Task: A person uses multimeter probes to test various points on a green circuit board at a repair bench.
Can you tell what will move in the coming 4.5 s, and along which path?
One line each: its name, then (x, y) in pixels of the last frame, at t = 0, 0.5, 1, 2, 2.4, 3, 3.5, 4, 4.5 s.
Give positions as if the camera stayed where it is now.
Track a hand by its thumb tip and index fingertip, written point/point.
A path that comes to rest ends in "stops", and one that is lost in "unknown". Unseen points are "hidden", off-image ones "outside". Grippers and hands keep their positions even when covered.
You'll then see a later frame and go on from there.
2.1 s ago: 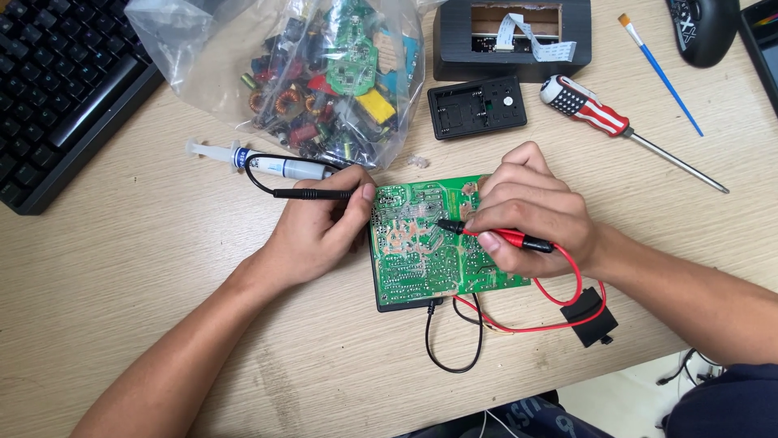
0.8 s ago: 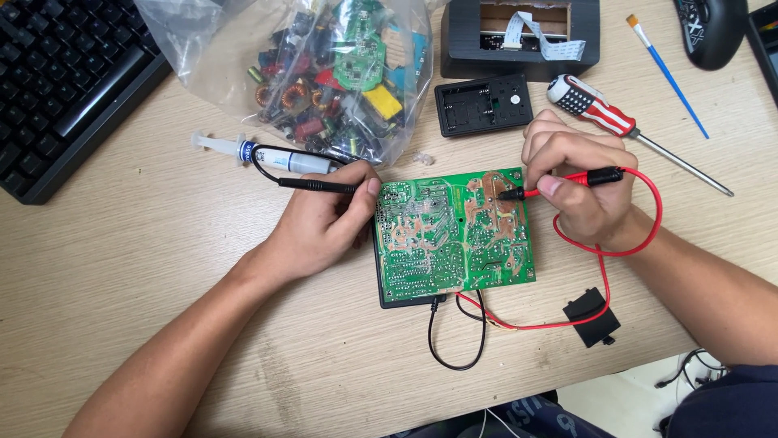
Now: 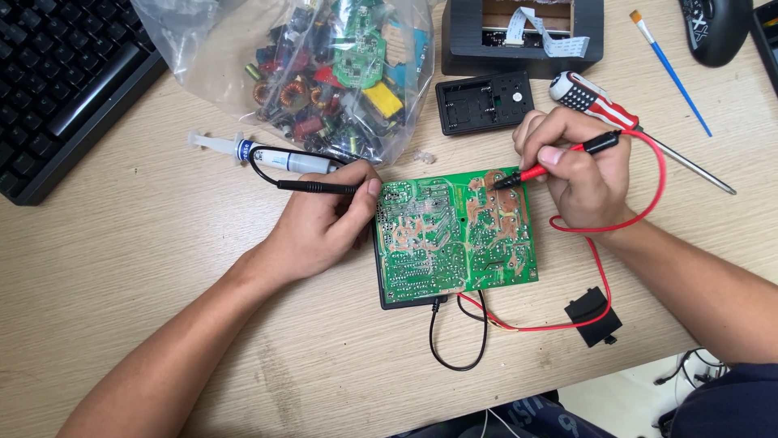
red multimeter probe: (559, 161) (529, 182) (519, 195) (506, 223) (525, 233) (519, 227) (507, 229) (511, 236) (514, 247)
right hand: (539, 152)/(527, 168) (508, 170)/(492, 179) (499, 189)/(485, 194) (487, 221)/(471, 220) (502, 226)/(487, 239) (497, 219)/(482, 231) (484, 236)/(474, 226) (488, 248)/(476, 241) (486, 249)/(483, 255)

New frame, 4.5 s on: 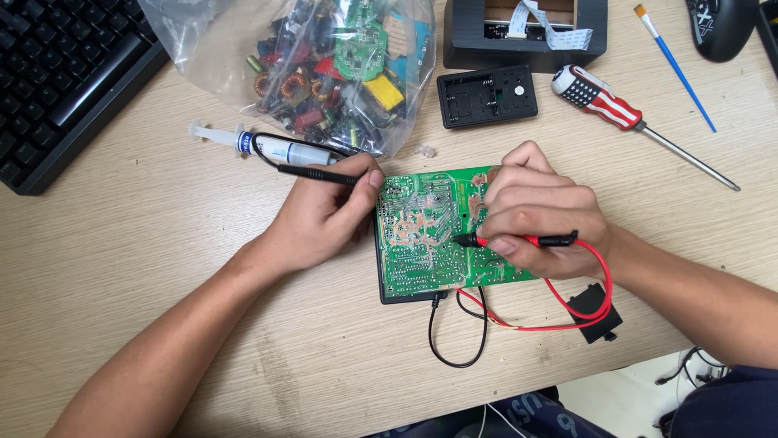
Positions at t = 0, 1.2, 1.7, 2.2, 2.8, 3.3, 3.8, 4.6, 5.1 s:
red multimeter probe: (515, 241) (508, 222) stops
black multimeter probe: (326, 176) (330, 138) (330, 138) (330, 138) (330, 132) (322, 141) (325, 172) (318, 181) (317, 173)
large green circuit board: (458, 231) (450, 218) stops
left hand: (373, 171)/(373, 203) (390, 364)/(378, 380) unknown
right hand: (487, 242)/(484, 249) (482, 228)/(469, 218) (482, 225)/(471, 218) (483, 225)/(471, 218) (482, 222)/(471, 216) (482, 220)/(471, 214) (481, 220)/(470, 214) (477, 224)/(469, 217) (478, 226)/(468, 216)

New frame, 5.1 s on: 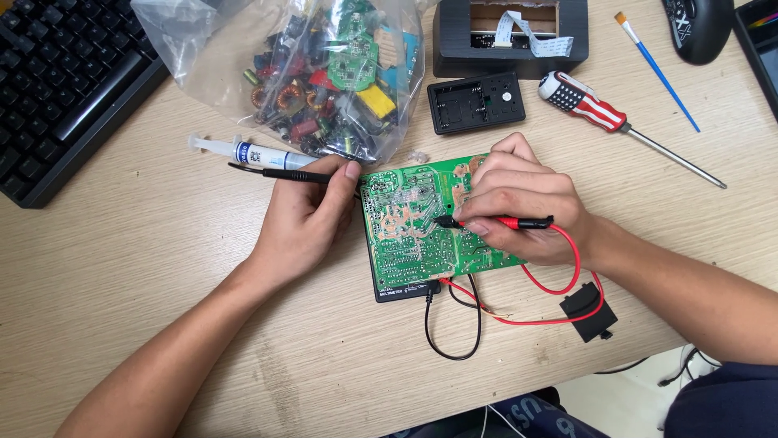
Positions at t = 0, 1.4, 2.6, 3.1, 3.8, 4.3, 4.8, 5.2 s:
red multimeter probe: (495, 223) (507, 227) (510, 230) (498, 229) (503, 233) stops
right hand: (468, 226)/(458, 217) (483, 223)/(474, 218) (481, 226)/(473, 219) (471, 232)/(463, 217) (477, 229)/(468, 224) (486, 224)/(477, 224) (482, 223)/(473, 220) (479, 227)/(471, 223)

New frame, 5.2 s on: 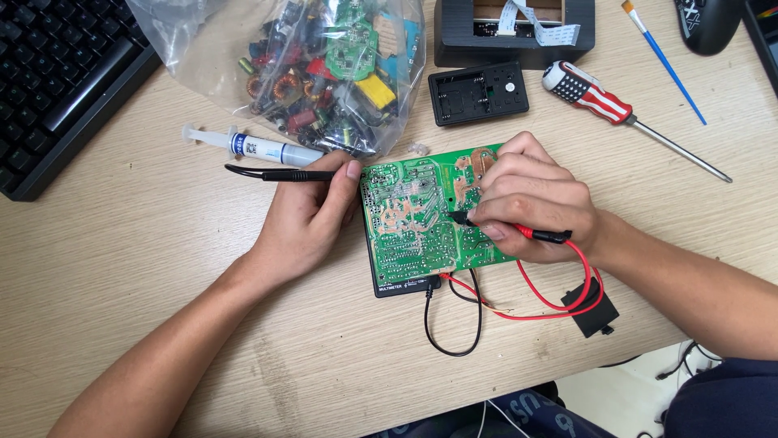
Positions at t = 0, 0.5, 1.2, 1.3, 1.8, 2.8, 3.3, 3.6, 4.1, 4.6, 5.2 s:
red multimeter probe: (511, 227) (507, 230) (510, 225) (507, 229) (510, 232) (500, 215) (496, 221) (501, 220) (508, 218) (496, 223) (503, 223)
black multimeter probe: (310, 176) (307, 173) (307, 172) (312, 175) (307, 157) (307, 169) stops
left hand: (355, 165)/(340, 205) (339, 162)/(336, 215) (347, 165)/(359, 202) (353, 165)/(363, 197) (348, 157)/(355, 203) (348, 164)/(360, 200) (349, 165)/(361, 198) (350, 165)/(361, 201) (352, 166)/(363, 203) stops

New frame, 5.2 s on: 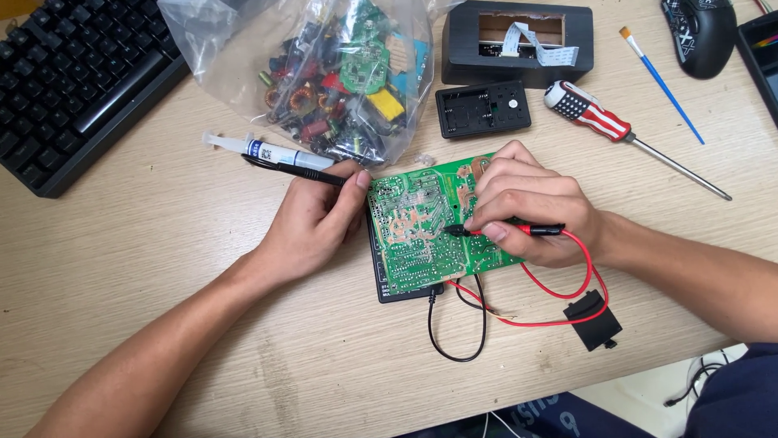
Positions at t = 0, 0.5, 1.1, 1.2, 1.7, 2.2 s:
red multimeter probe: (504, 230) (507, 231) (502, 240) (501, 243) (491, 240) (499, 235)
black multimeter probe: (320, 176) (317, 176) (328, 191) (330, 192) (316, 177) (316, 177)
right hand: (482, 224)/(472, 232) (483, 224)/(472, 234) (477, 237)/(467, 241) (476, 240)/(467, 242) (468, 241)/(457, 237) (474, 234)/(464, 234)

